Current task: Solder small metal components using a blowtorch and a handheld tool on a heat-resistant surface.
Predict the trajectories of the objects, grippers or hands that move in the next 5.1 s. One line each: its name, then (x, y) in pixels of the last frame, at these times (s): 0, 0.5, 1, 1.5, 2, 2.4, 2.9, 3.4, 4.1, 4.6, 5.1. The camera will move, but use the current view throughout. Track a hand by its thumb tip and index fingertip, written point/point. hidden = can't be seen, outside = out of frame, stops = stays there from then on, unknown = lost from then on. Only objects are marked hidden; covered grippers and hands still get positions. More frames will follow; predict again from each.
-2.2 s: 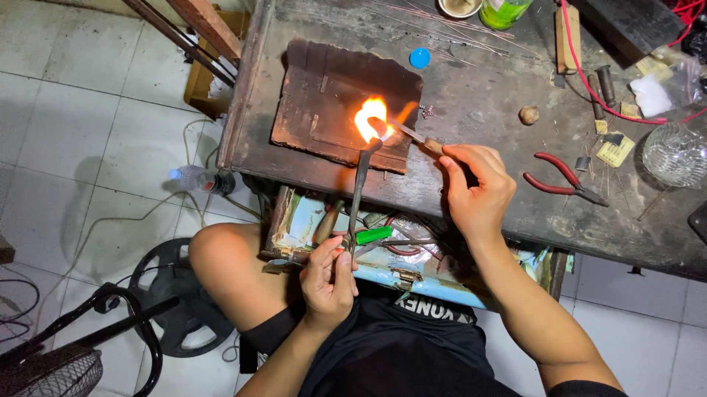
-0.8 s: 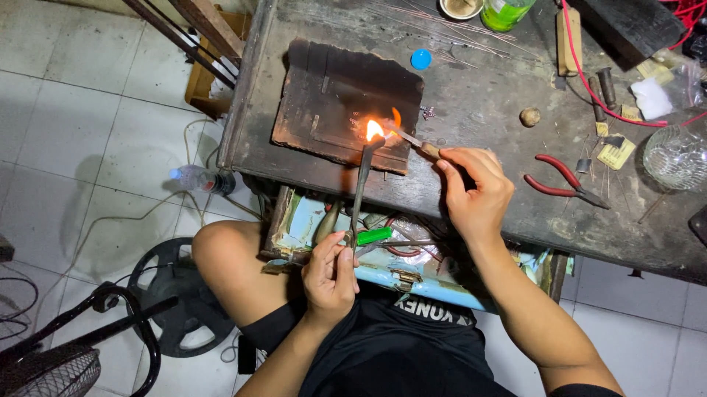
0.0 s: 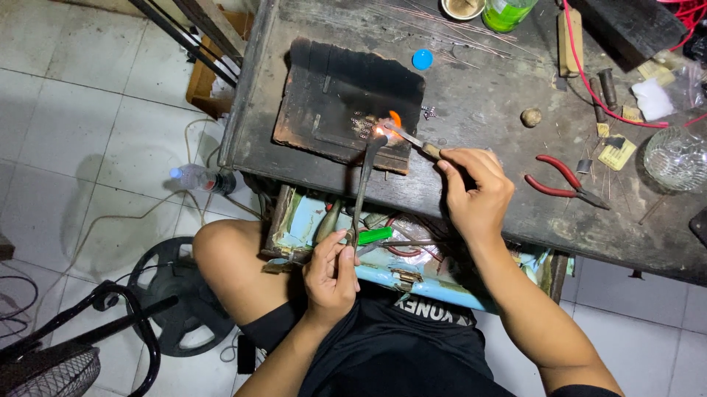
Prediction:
metal blowtorch: (358, 204) (359, 205) (360, 202) (354, 199) (308, 186) (307, 186) (310, 187) (309, 189) (310, 190) (308, 190) (304, 194)
wooden-handled metal soldering tool: (424, 147) (427, 148) (427, 148) (428, 147) (428, 147) (427, 147) (431, 147) (431, 153) (431, 156) (413, 162) (410, 168)
left hand: (346, 252)/(343, 232) (347, 251)/(344, 231) (347, 251)/(344, 231) (344, 250)/(339, 230) (311, 236)/(300, 217) (311, 236)/(299, 217) (313, 237)/(300, 218) (311, 238)/(299, 218) (311, 238)/(301, 219) (309, 237)/(299, 217) (305, 239)/(294, 219)
right hand: (440, 158)/(441, 155) (441, 158)/(441, 155) (441, 159)/(442, 156) (443, 158)/(443, 155) (445, 158)/(444, 155) (445, 160)/(444, 156) (449, 160)/(450, 157) (452, 166)/(451, 163) (451, 167)/(451, 164) (432, 175)/(432, 173) (426, 180)/(427, 175)

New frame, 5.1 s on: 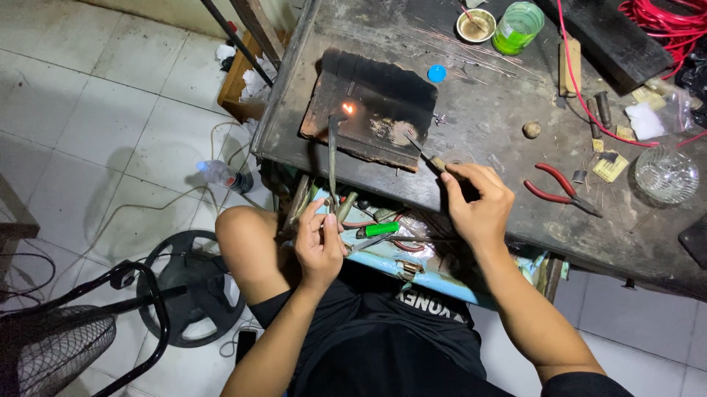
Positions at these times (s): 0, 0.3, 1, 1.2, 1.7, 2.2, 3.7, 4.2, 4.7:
metal blowtorch: (333, 176) (331, 180) (333, 185) (331, 190) (343, 194) (347, 190) (355, 189) (361, 212) (369, 210)
wooden-handled metal soldering tool: (432, 159) (437, 161) (417, 177) (424, 176) (427, 172) (421, 174) (432, 153) (440, 157) (440, 157)
left hand: (329, 218)/(321, 199) (325, 223)/(318, 204) (325, 231)/(322, 212) (323, 232)/(320, 213) (329, 232)/(329, 212) (332, 233)/(332, 213) (337, 230)/(337, 213) (357, 261)/(350, 243) (362, 258)/(357, 238)
right hand: (446, 171)/(447, 166) (449, 175)/(452, 169) (432, 188)/(432, 184) (436, 187)/(437, 183) (441, 184)/(442, 179) (434, 184)/(435, 180) (445, 166)/(446, 162) (453, 168)/(452, 164) (456, 168)/(454, 166)

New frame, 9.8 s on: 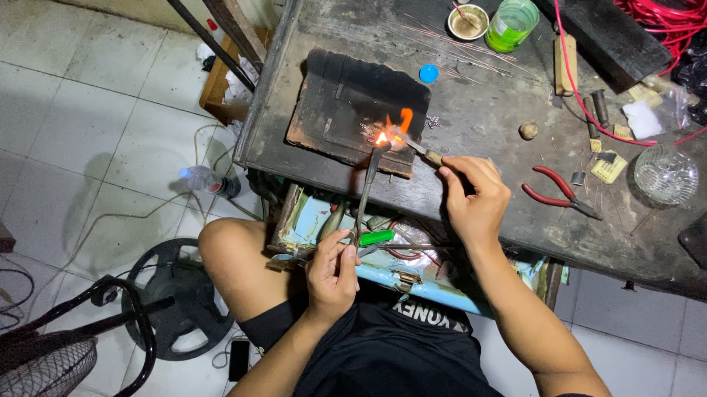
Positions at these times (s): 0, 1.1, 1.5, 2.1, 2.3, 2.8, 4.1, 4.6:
metal blowtorch: (362, 203) (364, 203) (364, 203) (357, 197) (359, 194) (335, 190) stops
left hand: (349, 250)/(347, 230) (349, 250)/(347, 231) (350, 250)/(348, 230) (345, 246)/(342, 226) (347, 243)/(343, 224) (335, 238)/(326, 218) stops
right hand: (443, 165)/(442, 162) (442, 167)/(442, 163) (443, 166)/(444, 163) (446, 165)/(445, 162) (447, 165)/(446, 163) (451, 165)/(451, 162) (459, 163)/(457, 161) (458, 165)/(456, 163)

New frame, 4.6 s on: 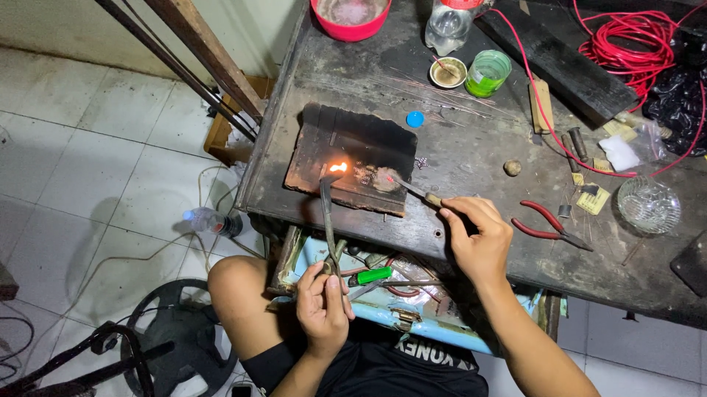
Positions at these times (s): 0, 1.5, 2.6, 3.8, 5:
metal blowtorch: (328, 230) (330, 233) (330, 235) (348, 229) (344, 241)
right hand: (444, 208)/(442, 206) (445, 210)/(444, 208) (449, 209)/(450, 206) (431, 216)/(431, 213) (432, 208)/(431, 207)

